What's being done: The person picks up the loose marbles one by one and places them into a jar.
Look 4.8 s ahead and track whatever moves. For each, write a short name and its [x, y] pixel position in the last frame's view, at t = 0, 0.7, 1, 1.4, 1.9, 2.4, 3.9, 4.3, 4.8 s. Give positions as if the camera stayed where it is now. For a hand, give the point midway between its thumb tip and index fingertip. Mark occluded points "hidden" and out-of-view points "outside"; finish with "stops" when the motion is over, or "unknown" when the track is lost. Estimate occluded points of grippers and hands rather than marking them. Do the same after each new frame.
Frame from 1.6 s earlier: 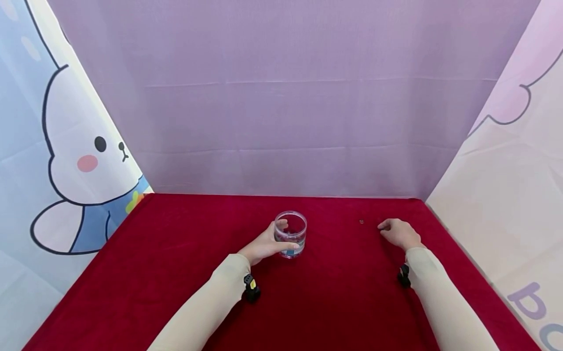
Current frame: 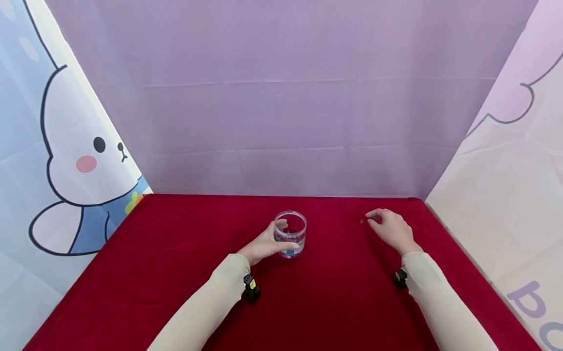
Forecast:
small grey glass marble: [369, 218] [357, 215] [349, 214] [338, 213] [327, 215] [314, 216] hidden hidden hidden
right hand: [367, 219] [354, 216] [347, 215] [335, 215] [324, 216] [310, 219] [293, 220] [294, 220] [306, 219]

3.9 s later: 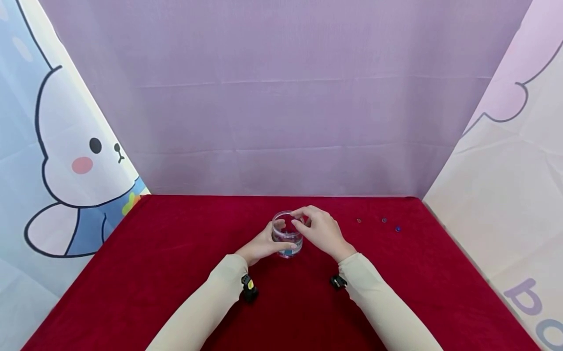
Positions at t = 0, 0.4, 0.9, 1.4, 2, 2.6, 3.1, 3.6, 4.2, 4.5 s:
right hand: [291, 220] [292, 220] [304, 219] [315, 220] [336, 219] [354, 219] [365, 218] [376, 217] [387, 219] [390, 220]

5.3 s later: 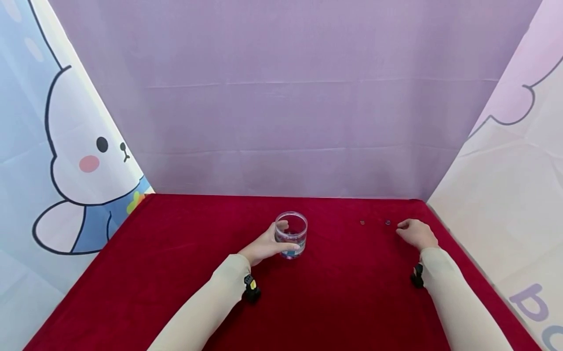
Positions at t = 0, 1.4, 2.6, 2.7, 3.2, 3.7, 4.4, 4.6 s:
dark blue glass marble: hidden [401, 231] [394, 223] [392, 224] [380, 220] [367, 218] [346, 215] [339, 215]
right hand: [398, 229] [400, 232] [391, 226] [389, 225] [377, 221] [364, 220] [343, 218] [336, 217]

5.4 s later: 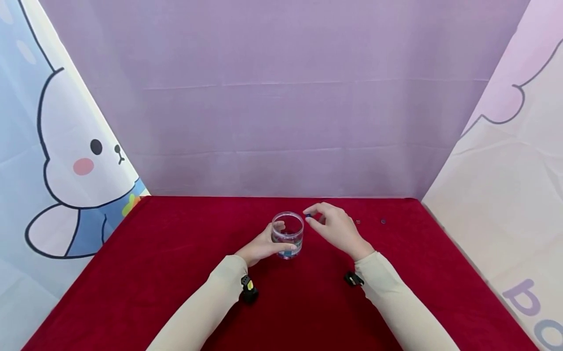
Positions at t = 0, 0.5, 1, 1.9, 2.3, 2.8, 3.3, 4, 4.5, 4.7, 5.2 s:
dark blue glass marble: [308, 215] [298, 221] [292, 221] hidden hidden hidden hidden hidden hidden hidden hidden
right hand: [304, 218] [294, 223] [289, 223] [301, 218] [310, 219] [326, 218] [339, 219] [351, 220] [356, 222] stops

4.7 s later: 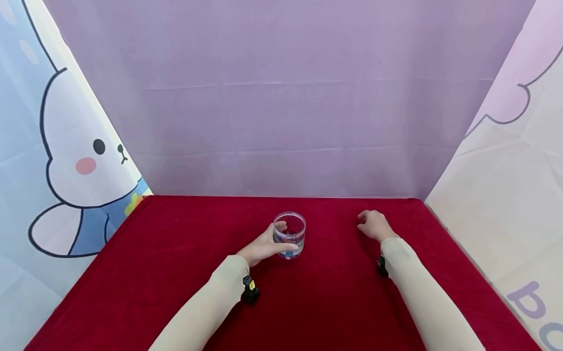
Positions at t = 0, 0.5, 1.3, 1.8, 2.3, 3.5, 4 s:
amber glass marble: hidden hidden [357, 224] [356, 223] [357, 224] [345, 220] [335, 217]
right hand: [358, 223] [358, 223] [357, 226] [356, 227] [355, 228] [342, 220] [332, 218]

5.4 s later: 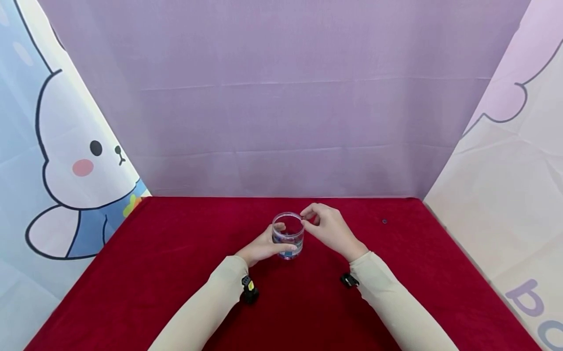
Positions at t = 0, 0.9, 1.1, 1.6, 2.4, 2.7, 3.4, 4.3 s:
right hand: [300, 220] [293, 221] [295, 221] [305, 220] [324, 220] [332, 219] [359, 219] [384, 216]

